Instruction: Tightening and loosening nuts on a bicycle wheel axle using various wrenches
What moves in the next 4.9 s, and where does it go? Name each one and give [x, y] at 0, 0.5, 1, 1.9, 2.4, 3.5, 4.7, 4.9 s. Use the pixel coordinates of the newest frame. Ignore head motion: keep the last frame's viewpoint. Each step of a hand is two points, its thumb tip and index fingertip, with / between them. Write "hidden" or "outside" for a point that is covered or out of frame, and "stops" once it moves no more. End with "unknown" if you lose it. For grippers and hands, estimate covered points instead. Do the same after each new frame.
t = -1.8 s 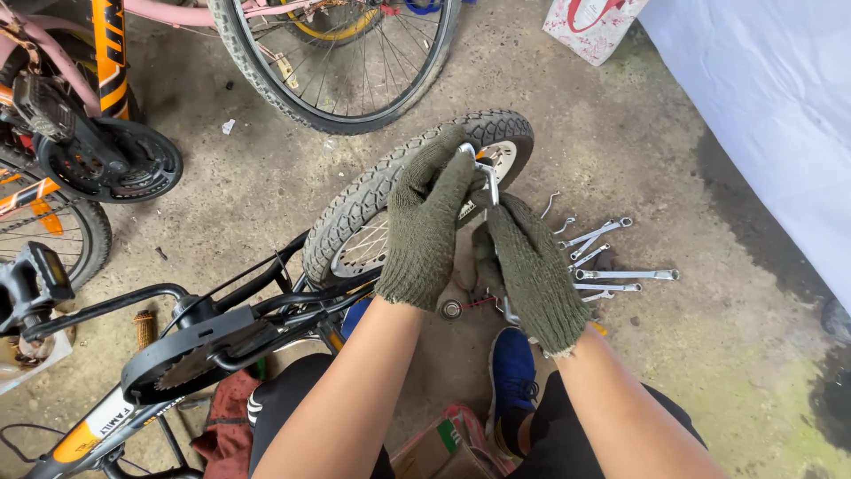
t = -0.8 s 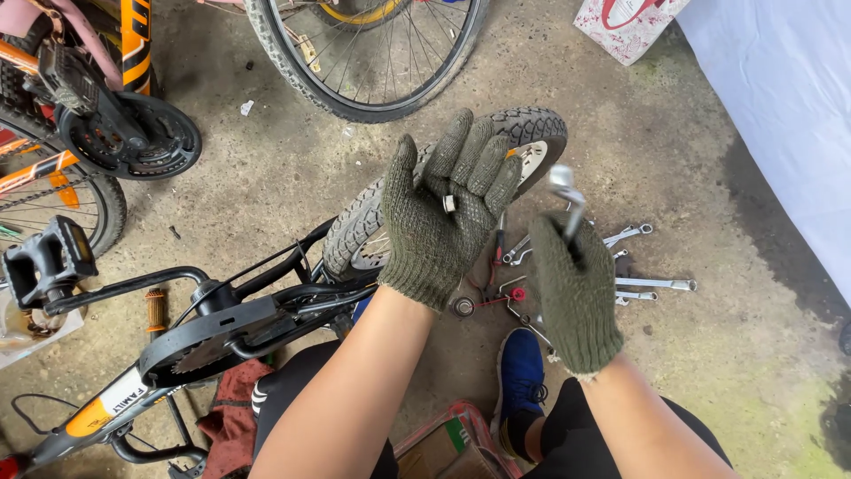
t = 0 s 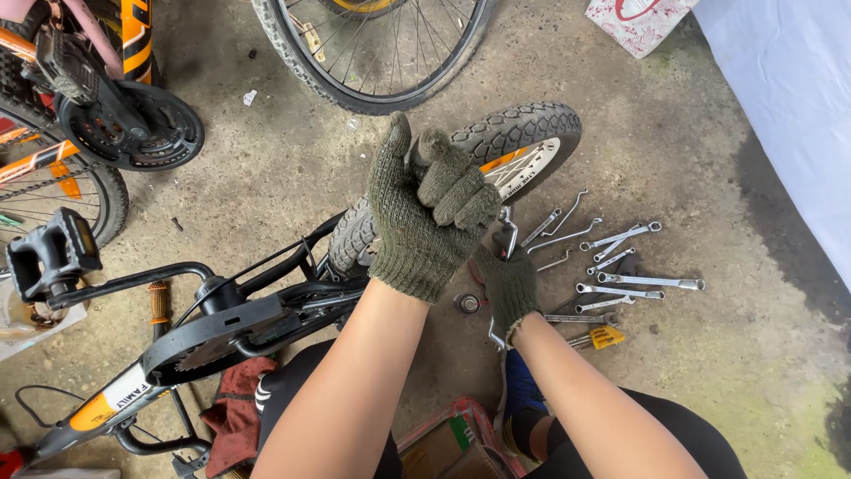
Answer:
silver offset ring wrench: [503, 277] [492, 281] [496, 282] [501, 286] [504, 287] [486, 278] [530, 281] [581, 265]
small metal axle nut: hidden hidden [442, 207] [449, 205] [455, 209] [457, 209] [495, 247] [516, 257]
left hand: [384, 126]/[427, 141] [387, 135]/[424, 140] [397, 138]/[431, 147] [427, 150]/[455, 157] [432, 141]/[468, 135] [434, 142]/[450, 159] [495, 166]/[520, 192] [510, 187]/[534, 212]
right hand: [477, 246]/[491, 237] [483, 247]/[478, 253] [524, 253]/[500, 264] [495, 256]/[491, 260] [494, 260]/[491, 264] [480, 250]/[471, 251] [522, 259]/[525, 248] [564, 254]/[571, 238]

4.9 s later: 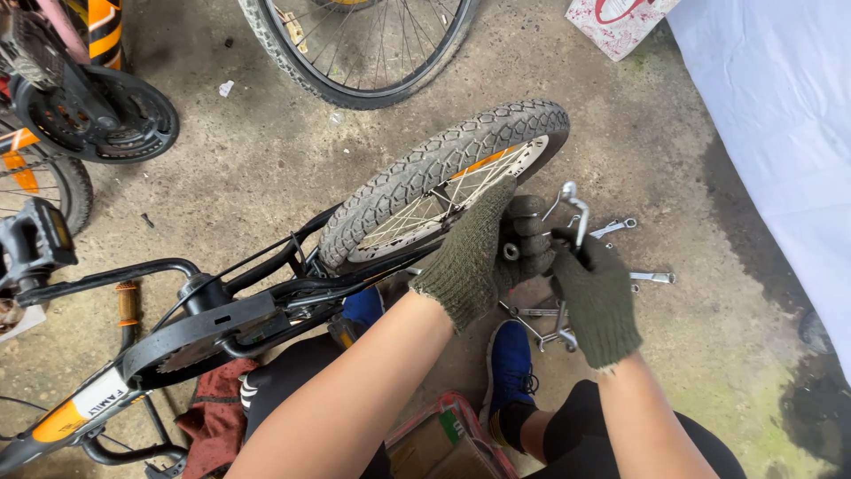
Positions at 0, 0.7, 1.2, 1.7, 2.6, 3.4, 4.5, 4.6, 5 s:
silver offset ring wrench: [572, 259] [547, 262] [555, 260] [590, 240] [599, 233] [582, 253] [547, 241] [547, 241] [545, 231]
small metal axle nut: [511, 251] hidden hidden hidden hidden hidden hidden hidden [430, 316]
left hand: [505, 182]/[528, 207] [504, 201]/[539, 222] [491, 212]/[516, 231] [488, 209]/[501, 226] [492, 273]/[499, 261] [443, 302]/[446, 299] [429, 316]/[425, 305] [431, 312]/[420, 296] [426, 328]/[416, 308]
right hand: [556, 248]/[562, 233] [521, 270]/[527, 234] [527, 262]/[540, 224] [565, 223]/[574, 210] [579, 219]/[575, 211] [544, 237]/[550, 214] [524, 225]/[522, 209] [524, 225]/[524, 205] [507, 220]/[520, 185]

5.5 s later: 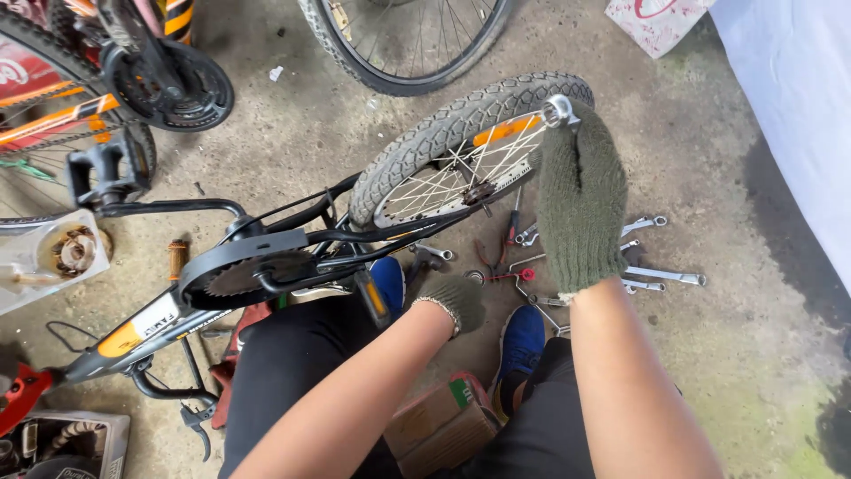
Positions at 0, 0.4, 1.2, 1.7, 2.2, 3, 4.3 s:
silver offset ring wrench: [569, 153] [554, 196] [531, 193] [500, 213] [504, 208] [509, 210] [514, 235]
small black Family bicycle: [306, 245] [306, 245] [293, 273] [268, 278] [271, 264] [285, 228] [263, 260]
left hand: [471, 303]/[464, 300] [417, 259]/[412, 234] [345, 243]/[315, 237] [349, 250]/[322, 215] [364, 215]/[338, 175] [420, 187]/[406, 127] [441, 203]/[426, 138]
right hand: [548, 126]/[565, 105] [604, 124]/[563, 123] [513, 158]/[506, 155] [499, 159]/[492, 163] [528, 154]/[518, 147] [536, 173]/[529, 164] [507, 185]/[491, 196]

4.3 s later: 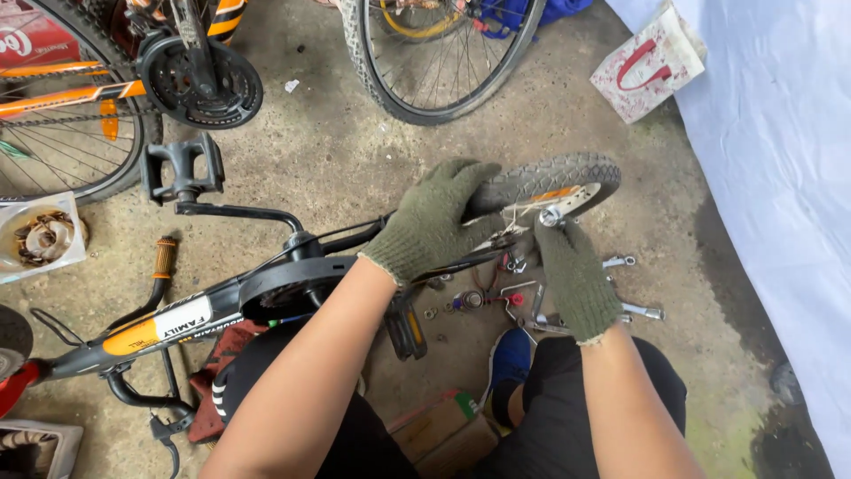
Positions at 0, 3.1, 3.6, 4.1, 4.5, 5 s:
silver offset ring wrench: [548, 263] [421, 178] [427, 199] [435, 181] [441, 173] [444, 181]
left hand: [499, 230]/[491, 172] [438, 179]/[435, 184] [424, 211]/[401, 210] [441, 180]/[400, 203] [440, 148]/[433, 160] [384, 119]/[423, 137]

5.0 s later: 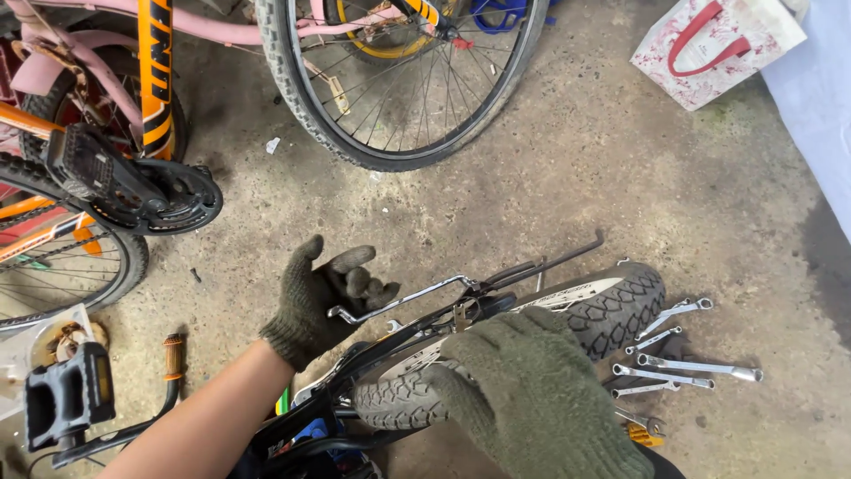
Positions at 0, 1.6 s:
left hand: [314, 234]/[363, 251] [405, 307]/[390, 299]
right hand: [433, 378]/[448, 358] outside/[385, 467]

